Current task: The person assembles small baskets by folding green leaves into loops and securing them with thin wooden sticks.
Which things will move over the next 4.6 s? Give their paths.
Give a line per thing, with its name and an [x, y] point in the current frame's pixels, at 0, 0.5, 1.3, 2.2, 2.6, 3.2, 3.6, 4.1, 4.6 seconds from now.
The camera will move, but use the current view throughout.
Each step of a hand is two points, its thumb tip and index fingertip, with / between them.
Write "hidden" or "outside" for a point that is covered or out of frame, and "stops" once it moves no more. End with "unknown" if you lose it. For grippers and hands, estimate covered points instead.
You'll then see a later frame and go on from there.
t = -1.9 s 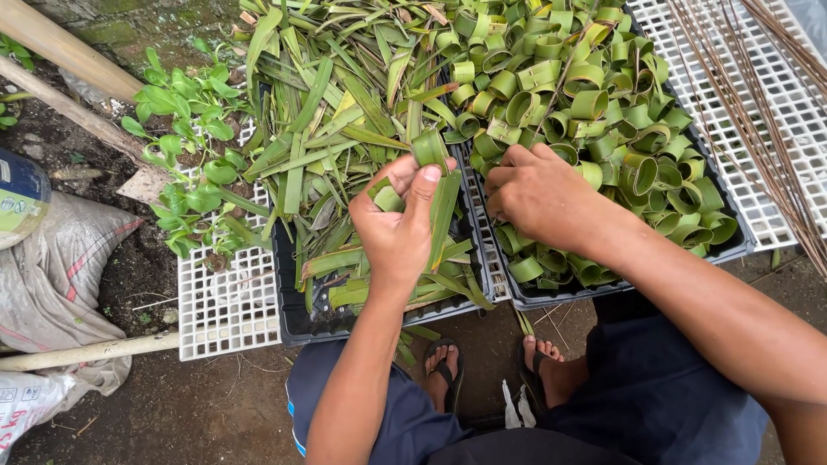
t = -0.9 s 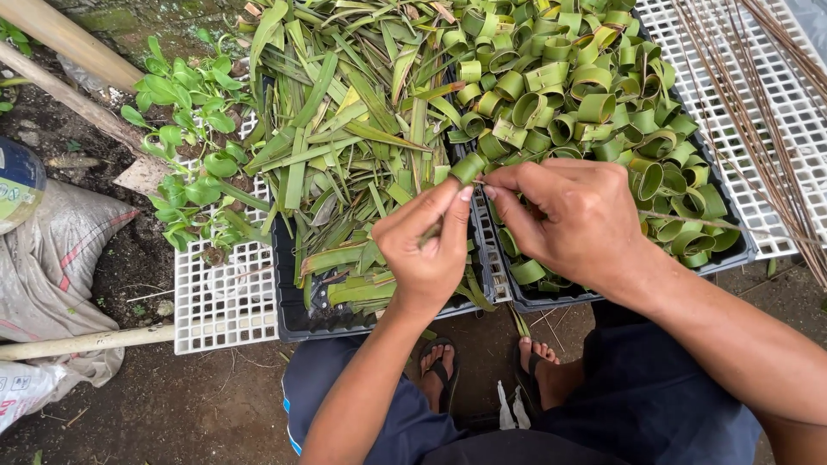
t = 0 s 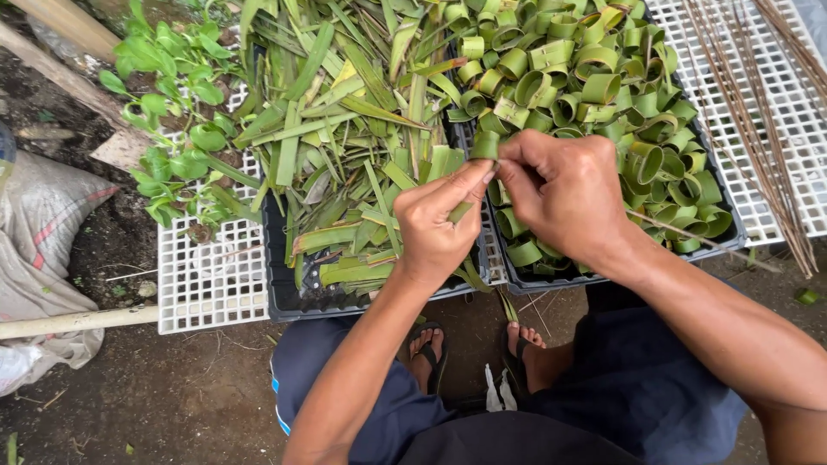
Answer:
thin wooden stick: [651, 221] [667, 161] [653, 127] [659, 119] [668, 127] [478, 150] [560, 86] outside [497, 110]
green leaf loop: [485, 146] [479, 132] [486, 140] [493, 153] [492, 151] [433, 134] [531, 24] hidden hidden
green leaf strip: [459, 212] [432, 188] [420, 182] [432, 191] [438, 188] [398, 161] [511, 73] [561, 2] [506, 152]
left hand: [479, 174]/[493, 157] [477, 159]/[475, 134] [479, 163]/[478, 153] [478, 169]/[486, 161] [495, 173]/[496, 164] [437, 145]/[445, 135] [529, 45]/[529, 30] [572, 31]/[572, 53] [528, 206]/[545, 185]
right hand: [509, 161]/[499, 168] [505, 152]/[507, 141] [491, 155]/[503, 156] [507, 159]/[516, 161] [507, 166]/[515, 164] [521, 160]/[509, 167] [620, 48]/[623, 67] [728, 6]/[729, 51] [495, 172]/[513, 142]

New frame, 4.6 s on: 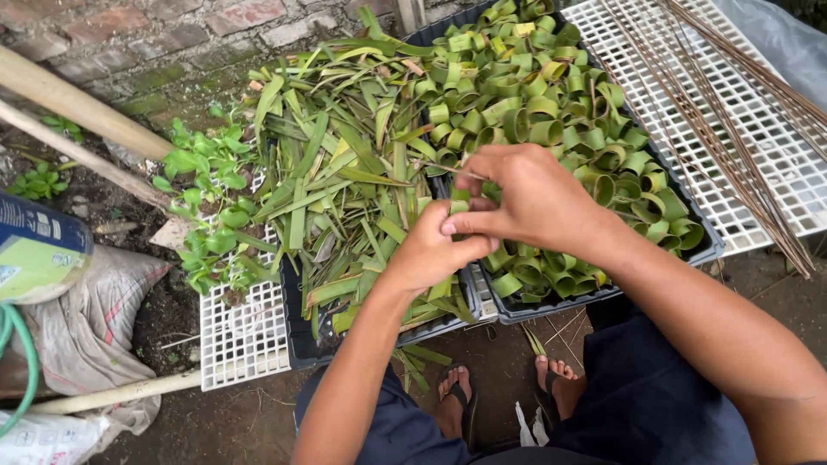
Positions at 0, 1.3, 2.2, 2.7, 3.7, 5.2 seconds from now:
thin wooden stick: [450, 169] [454, 171] [426, 132] stops
green leaf strip: [459, 203] [446, 242] [398, 222] [404, 230] [420, 223] [427, 204]
light green leaf strip: hidden hidden [345, 213] [355, 213] hidden [378, 232]
left hand: [490, 244]/[500, 224] [447, 224]/[450, 222] [382, 204]/[384, 203] [400, 204]/[395, 195] [406, 214]/[410, 199] [418, 219]/[419, 213]
right hand: [447, 221]/[461, 194] [452, 196]/[442, 156] [490, 202]/[473, 209] [423, 260]/[413, 263] [434, 233]/[431, 188] [439, 222]/[439, 196]

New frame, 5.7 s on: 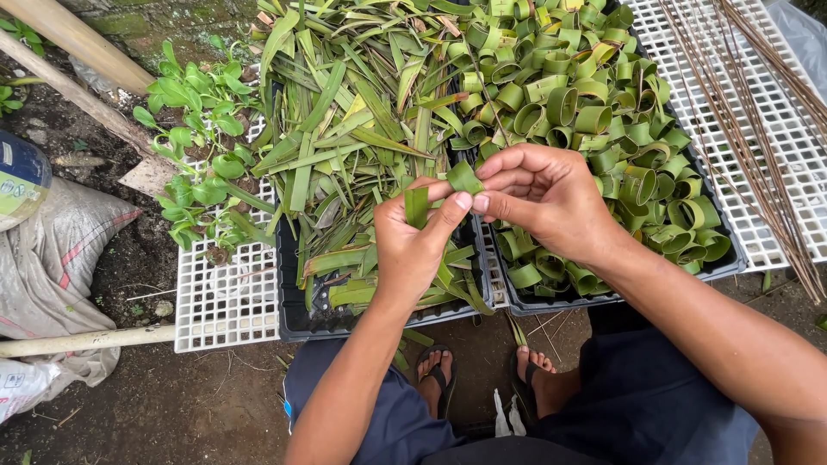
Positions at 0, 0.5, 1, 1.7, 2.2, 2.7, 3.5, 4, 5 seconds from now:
thin wooden stick: [487, 96] [487, 96] [487, 96] [487, 96] [487, 96] [499, 125] [646, 171] [648, 189] [633, 245]
green leaf strip: [464, 178] [460, 174] [460, 178] [468, 173] [478, 191] [418, 163] [448, 179] [453, 184] [476, 192]
light green leaf strip: [416, 205] [411, 211] [415, 215] [430, 217] [409, 210] [389, 203] [415, 217] [421, 224] [464, 243]
left hand: [464, 196]/[463, 181] [460, 193]/[459, 177] [473, 197]/[465, 179] [478, 196]/[469, 173] [489, 205]/[490, 192] [429, 178]/[438, 187] [462, 197]/[471, 180] [466, 204]/[462, 191] [470, 212]/[479, 193]
right hand: [475, 203]/[479, 174] [474, 196]/[474, 184] [478, 191]/[468, 180] [485, 184]/[480, 187] [490, 200]/[488, 203] [561, 246]/[530, 240] [506, 196]/[490, 170] [499, 196]/[493, 185] [496, 205]/[485, 209]

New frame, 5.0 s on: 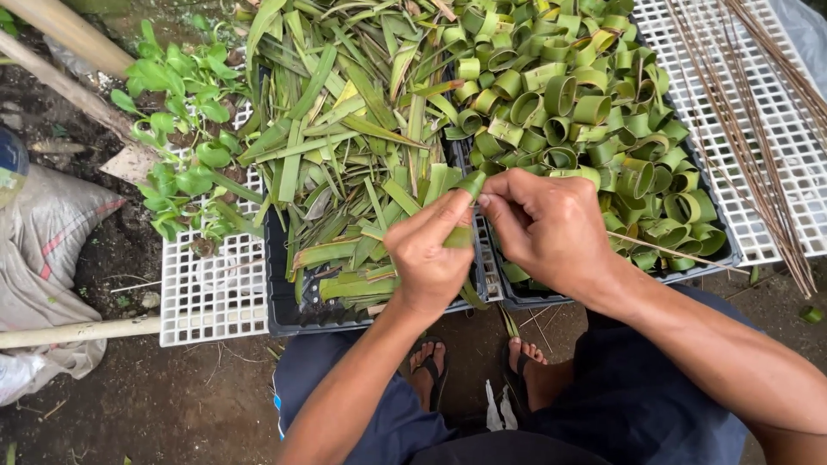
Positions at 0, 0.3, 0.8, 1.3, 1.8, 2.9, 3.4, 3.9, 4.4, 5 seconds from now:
thin wooden stick: [633, 240] [641, 206] [645, 190] [641, 189] [632, 173] [645, 175] [462, 183] [550, 123] outside [662, 68]
green leaf strip: [472, 185] [465, 168] [474, 168] [478, 170] [477, 196] [478, 186] [427, 155] [504, 104] hidden hidden
light green leaf strip: [459, 238] [451, 231] [437, 219] [423, 206] [421, 208] hidden [426, 195] [483, 138] [503, 135] [524, 132]
left hand: [465, 206]/[475, 186] [464, 194]/[466, 170] [465, 191]/[460, 171] [464, 191]/[469, 185] [459, 207]/[448, 236] [481, 206]/[474, 193] [430, 169]/[426, 163] [499, 124]/[513, 98] [571, 58]/[580, 44] [545, 101]/[568, 90]
right hand: [493, 198]/[481, 203] [496, 183]/[481, 186] [496, 183]/[494, 180] [482, 196]/[490, 177] [477, 208]/[487, 204] [493, 201]/[496, 195] [484, 204]/[477, 196] [566, 133]/[595, 121] [707, 46]/[708, 99] [641, 101]/[647, 93]

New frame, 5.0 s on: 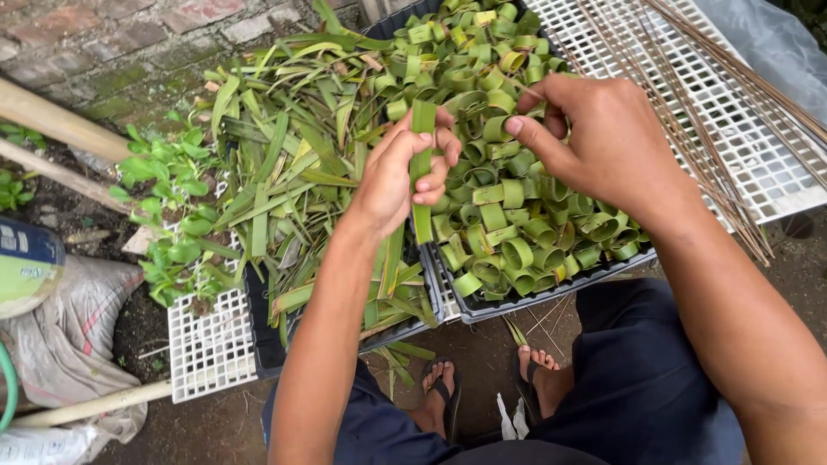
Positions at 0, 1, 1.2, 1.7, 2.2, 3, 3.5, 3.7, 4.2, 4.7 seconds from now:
thin wooden stick: [530, 90] [392, 176] [370, 190] hidden hidden hidden hidden hidden hidden hidden
light green leaf strip: [421, 168] [348, 241] [363, 240] [363, 231] [379, 236] [381, 240] [375, 218] [372, 221] [359, 218] [296, 207]
left hand: [431, 139]/[451, 125] [329, 210]/[329, 205] [344, 209]/[342, 203] [350, 218]/[347, 198] [356, 227]/[362, 213] [358, 229]/[373, 229] [377, 231]/[380, 214] [385, 234]/[384, 216] [375, 233]/[375, 212] [304, 217]/[305, 199]
right hand: [515, 124]/[523, 114] [423, 230]/[394, 227] [401, 271]/[377, 275] [381, 266]/[362, 226] [392, 249]/[394, 185] [399, 247]/[392, 194] [392, 232]/[389, 193] [386, 231]/[380, 199] [370, 226]/[365, 200] [391, 265]/[394, 275]

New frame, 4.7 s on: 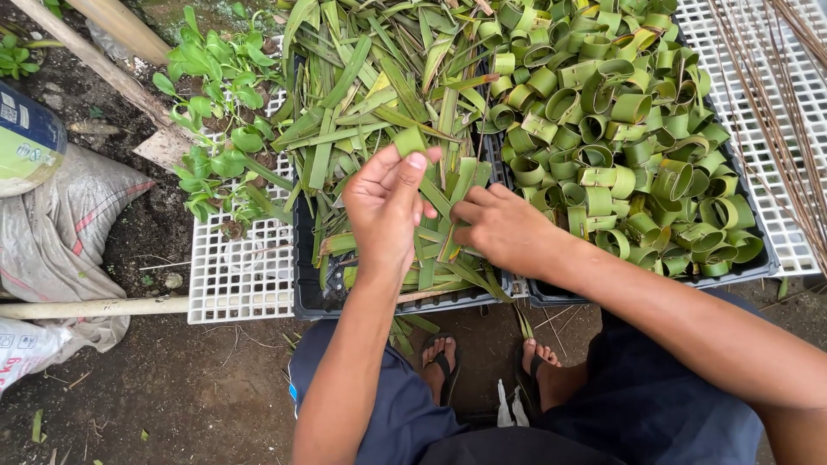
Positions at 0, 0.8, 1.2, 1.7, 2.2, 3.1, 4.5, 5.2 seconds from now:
thin wooden stick: hidden hidden [699, 181] [691, 214] [668, 232] [685, 217] [675, 167] [673, 164]
light green leaf strip: [410, 142] [433, 152] [453, 164] [479, 173] [490, 179] [501, 164] [498, 169] [504, 172]
left hand: [418, 155]/[418, 136] [444, 168]/[448, 145] [463, 184]/[470, 165] [488, 193]/[485, 170] [488, 199]/[487, 185] [483, 191]/[486, 169] [491, 192]/[488, 178] [494, 192]/[498, 188]
right hand: [466, 231]/[465, 243] [457, 231]/[468, 237] [527, 179]/[530, 169] [519, 190]/[523, 184] [512, 193]/[516, 195] [535, 178]/[526, 178] [524, 179]/[522, 177] [511, 188]/[522, 182]

